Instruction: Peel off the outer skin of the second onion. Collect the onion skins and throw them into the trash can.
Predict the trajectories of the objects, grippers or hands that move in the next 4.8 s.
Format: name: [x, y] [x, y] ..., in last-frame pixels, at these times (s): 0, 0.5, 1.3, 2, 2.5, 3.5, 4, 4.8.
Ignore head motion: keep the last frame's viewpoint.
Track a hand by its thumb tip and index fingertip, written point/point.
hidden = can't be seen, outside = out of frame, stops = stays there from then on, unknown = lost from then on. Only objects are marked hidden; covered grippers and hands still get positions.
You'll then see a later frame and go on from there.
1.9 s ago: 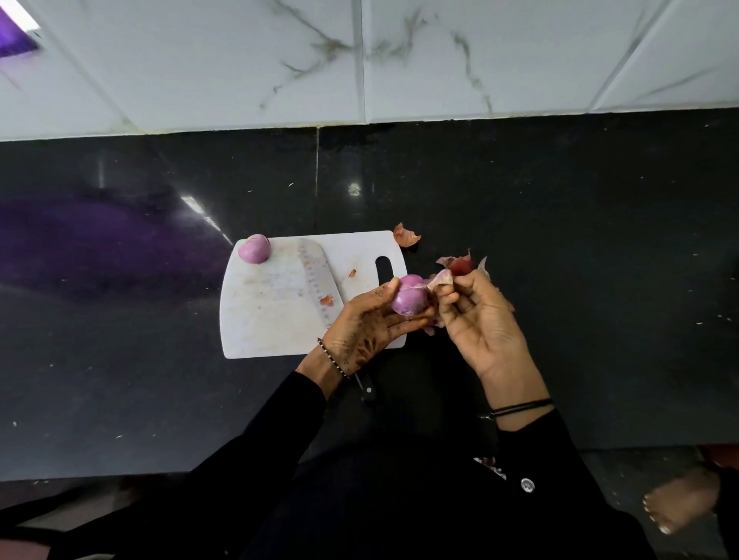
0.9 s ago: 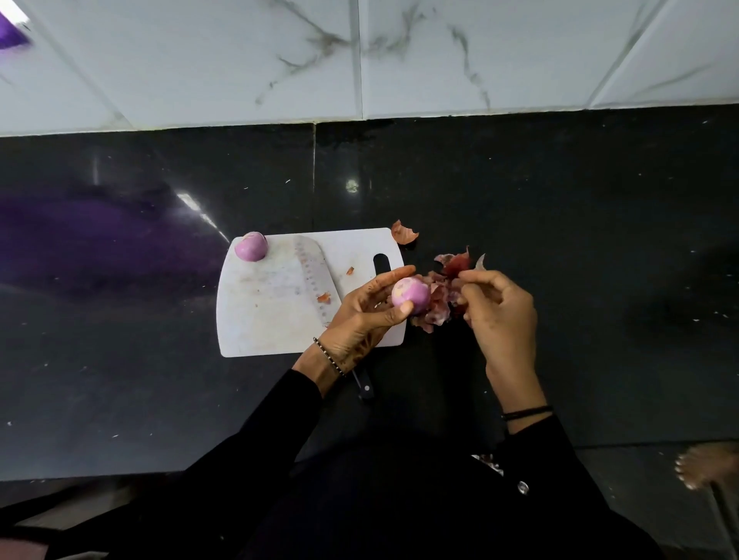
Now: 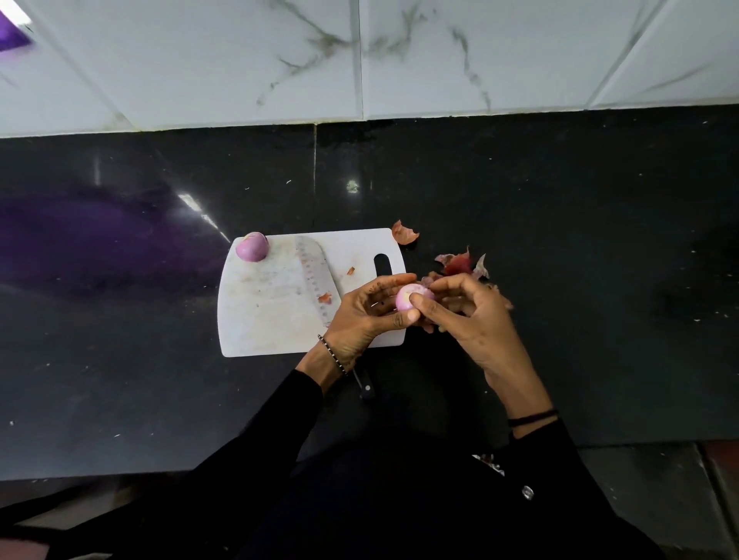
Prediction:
peeled red onion: [413, 299] [415, 301] [391, 285] [358, 272] [317, 276] [276, 292] stops
left hand: [415, 312]/[412, 278] [415, 312]/[414, 283] [379, 266]/[408, 280] [346, 248]/[365, 270] [314, 254]/[319, 274] [295, 286]/[270, 274] [292, 283]/[268, 275] [294, 291]/[291, 288]
right hand: [416, 296]/[427, 286] [417, 295]/[429, 300] [438, 275]/[441, 273] [430, 295]/[435, 285] [414, 305]/[411, 282] [353, 292]/[355, 287] [325, 286]/[334, 286] [355, 283]/[347, 276]

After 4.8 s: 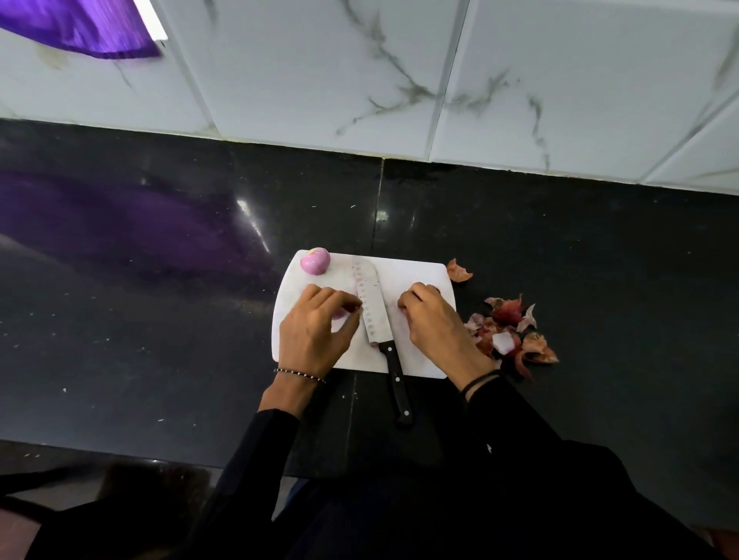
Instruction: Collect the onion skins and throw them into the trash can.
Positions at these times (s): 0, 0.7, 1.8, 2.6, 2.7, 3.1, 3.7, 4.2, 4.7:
black-handled kitchen knife: [382, 336] [387, 342] [407, 336] [411, 311] [411, 311] [411, 311] [411, 311] [422, 321] [401, 314]
left hand: [357, 309]/[356, 305] [375, 345]/[363, 345] [396, 323]/[397, 324] [359, 325]/[353, 329] [357, 324]/[352, 329] [365, 333]/[363, 335] [469, 337]/[461, 334] [442, 347]/[404, 347] [403, 340]/[373, 336]
right hand: [406, 311]/[400, 303] [386, 354]/[402, 354] [401, 348]/[402, 353] [392, 313]/[389, 307] [382, 310]/[369, 299] [382, 338]/[370, 332] [481, 339]/[477, 319] [470, 331]/[470, 322] [434, 337]/[431, 328]

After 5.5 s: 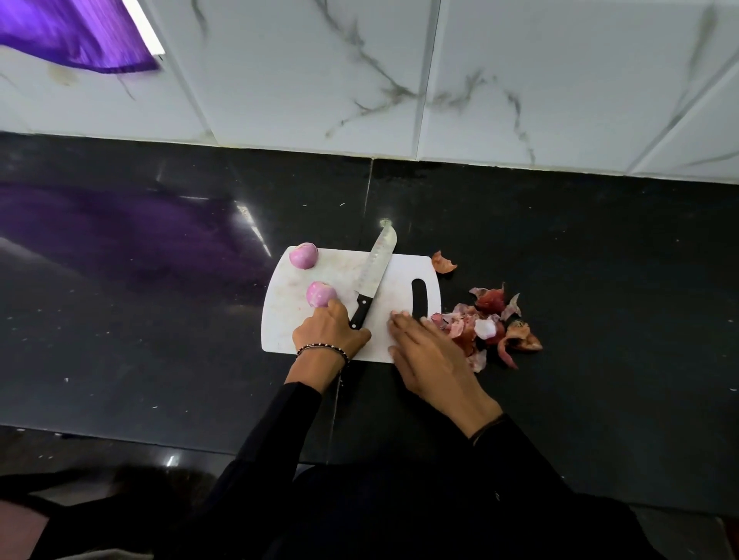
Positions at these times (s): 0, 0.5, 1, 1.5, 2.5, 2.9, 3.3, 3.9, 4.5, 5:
pile of onion skins: [484, 327] [484, 327] [484, 327] [484, 327] [484, 327] [484, 327] [484, 327] [484, 327] [491, 329] [499, 339]
curled brown onion skin piece: [442, 264] [442, 264] [442, 264] [442, 264] [442, 264] [442, 264] [442, 264] [442, 264] [442, 264] [468, 299]
left hand: [361, 328]/[337, 314] [386, 329]/[377, 328] [389, 327]/[380, 329] [392, 324]/[381, 328] [400, 315]/[391, 315] [400, 314]/[396, 315] [413, 305]/[407, 304] [413, 305]/[408, 305] [429, 311]/[424, 312] [446, 309]/[442, 303]
right hand: [392, 346]/[389, 320] [432, 332]/[424, 313] [413, 317]/[415, 310] [425, 309]/[431, 308] [421, 313]/[423, 304] [457, 298]/[461, 304] [457, 286]/[452, 273] [460, 289]/[459, 289] [497, 289]/[501, 278] [503, 297]/[493, 286]

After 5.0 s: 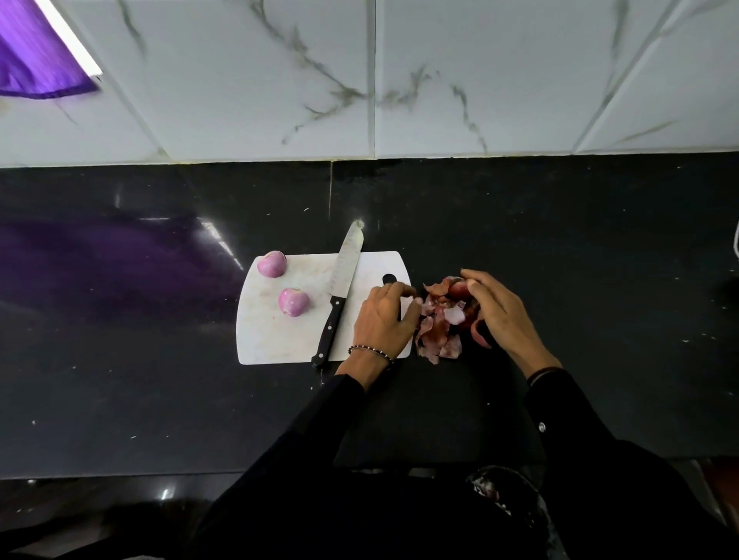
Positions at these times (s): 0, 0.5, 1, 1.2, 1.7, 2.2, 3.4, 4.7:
pile of onion skins: [450, 318] [455, 317] [455, 319] [458, 318] [454, 334] [454, 359] [542, 535] [484, 502]
left hand: [417, 299]/[413, 295] [452, 292]/[444, 280] [450, 297]/[445, 282] [454, 299]/[448, 282] [444, 304]/[450, 292] [443, 328]/[449, 313] [552, 513]/[558, 498] [520, 496]/[520, 514]
right hand: [470, 282]/[460, 273] [465, 288]/[455, 275] [462, 293]/[453, 281] [463, 294]/[447, 283] [455, 310]/[450, 296] [445, 332]/[445, 318] [560, 523]/[556, 499] [545, 522]/[536, 516]

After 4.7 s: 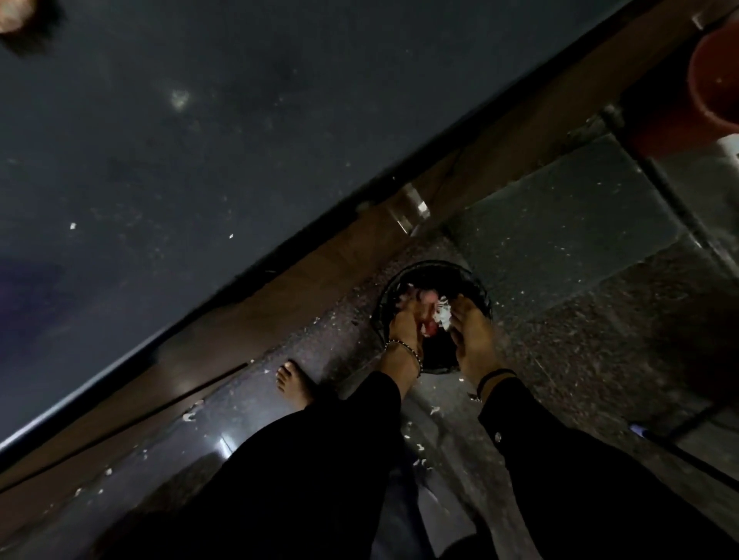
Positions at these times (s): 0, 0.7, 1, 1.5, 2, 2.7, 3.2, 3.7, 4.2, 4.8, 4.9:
orange onion skin scrap: [14, 12] [14, 12] [14, 12] [14, 12] outside outside outside outside outside outside outside
left hand: [424, 293]/[435, 309] [426, 326]/[435, 329] [393, 331]/[404, 323] outside outside outside outside outside outside outside outside
right hand: [457, 303]/[449, 301] [441, 335]/[425, 330] [412, 323]/[406, 339] outside outside outside outside outside outside outside outside

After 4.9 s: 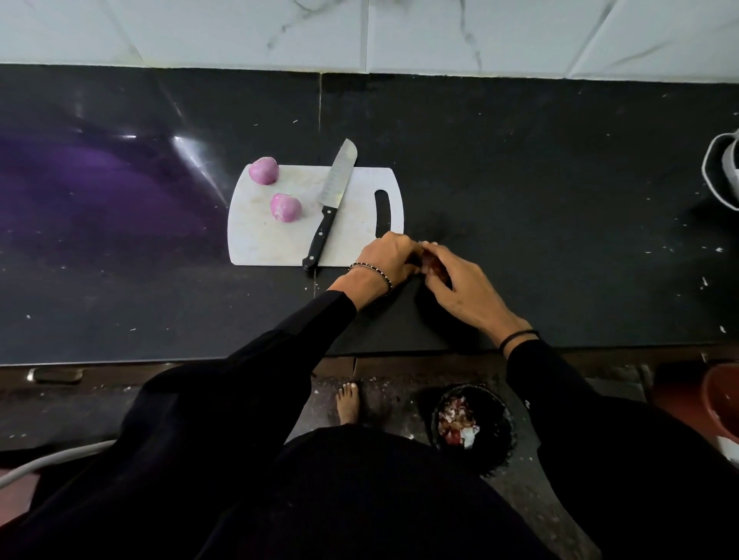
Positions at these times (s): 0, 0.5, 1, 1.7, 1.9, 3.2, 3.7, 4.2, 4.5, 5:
left hand: [416, 268]/[417, 259] [419, 272]/[419, 253] [410, 238]/[411, 240] [403, 263]/[406, 263] [409, 279]/[409, 275] [475, 376]/[475, 375] [502, 458]/[494, 440] [485, 462]/[484, 445] [485, 461]/[485, 443] [471, 457]/[474, 440]
right hand: [428, 276]/[424, 242] [431, 274]/[437, 241] [411, 276]/[422, 244] [436, 277]/[425, 278] [431, 279]/[420, 268] [490, 381]/[487, 379] [512, 438]/[506, 433] [513, 450]/[509, 443] [508, 450]/[512, 442] [513, 463]/[510, 451]

